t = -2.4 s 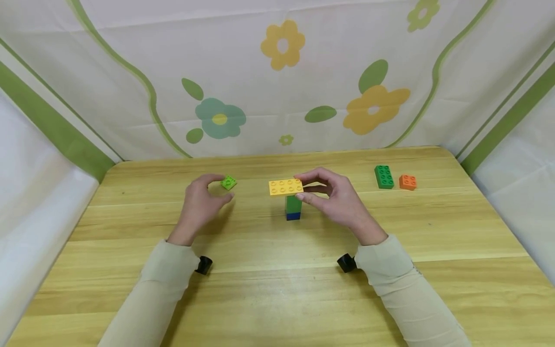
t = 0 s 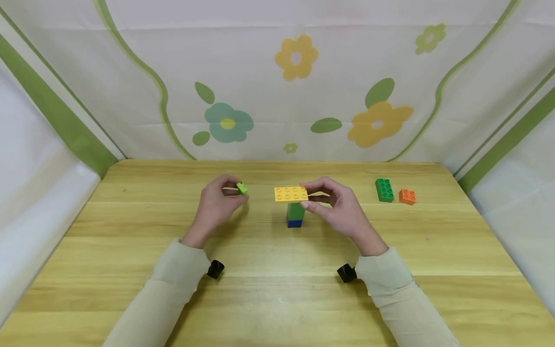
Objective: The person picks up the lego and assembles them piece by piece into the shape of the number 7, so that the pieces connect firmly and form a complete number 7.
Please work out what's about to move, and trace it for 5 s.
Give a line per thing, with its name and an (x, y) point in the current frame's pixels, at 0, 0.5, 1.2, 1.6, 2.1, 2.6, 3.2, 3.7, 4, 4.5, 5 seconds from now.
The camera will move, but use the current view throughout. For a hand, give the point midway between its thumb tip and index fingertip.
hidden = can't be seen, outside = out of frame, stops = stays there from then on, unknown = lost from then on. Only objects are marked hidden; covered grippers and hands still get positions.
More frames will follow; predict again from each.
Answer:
small lime green lego piece: (242, 188) (255, 187) (266, 192) stops
left hand: (243, 191) (253, 189) (263, 193) (265, 194) (270, 195) stops

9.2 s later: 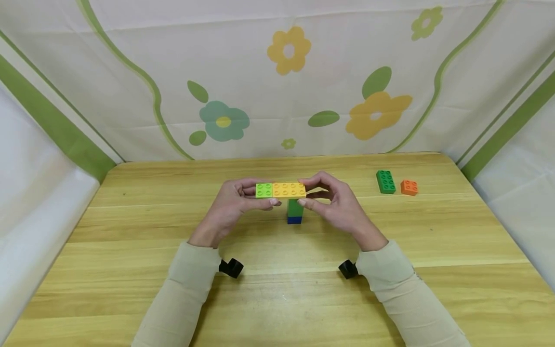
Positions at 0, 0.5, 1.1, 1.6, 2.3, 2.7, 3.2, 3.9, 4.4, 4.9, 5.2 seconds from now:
dark green 2x4 lego brick: (386, 181) (386, 181) (386, 181) (386, 181) (386, 181) (386, 181) (386, 181) (386, 180) (385, 180) (382, 177) (372, 168)
right hand: (301, 196) (301, 196) (301, 196) (301, 196) (301, 196) (316, 183) (378, 174) (391, 182) (390, 183) (389, 179) (377, 169)

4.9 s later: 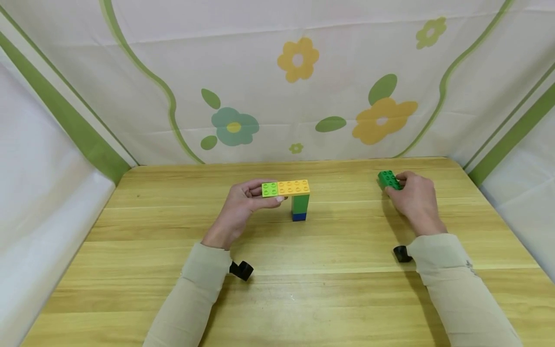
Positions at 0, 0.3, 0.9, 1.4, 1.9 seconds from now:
dark green 2x4 lego brick: (388, 180) (378, 171) (363, 166) (347, 167) (329, 165)
right hand: (396, 182) (383, 173) (368, 168) (354, 167) (335, 166)

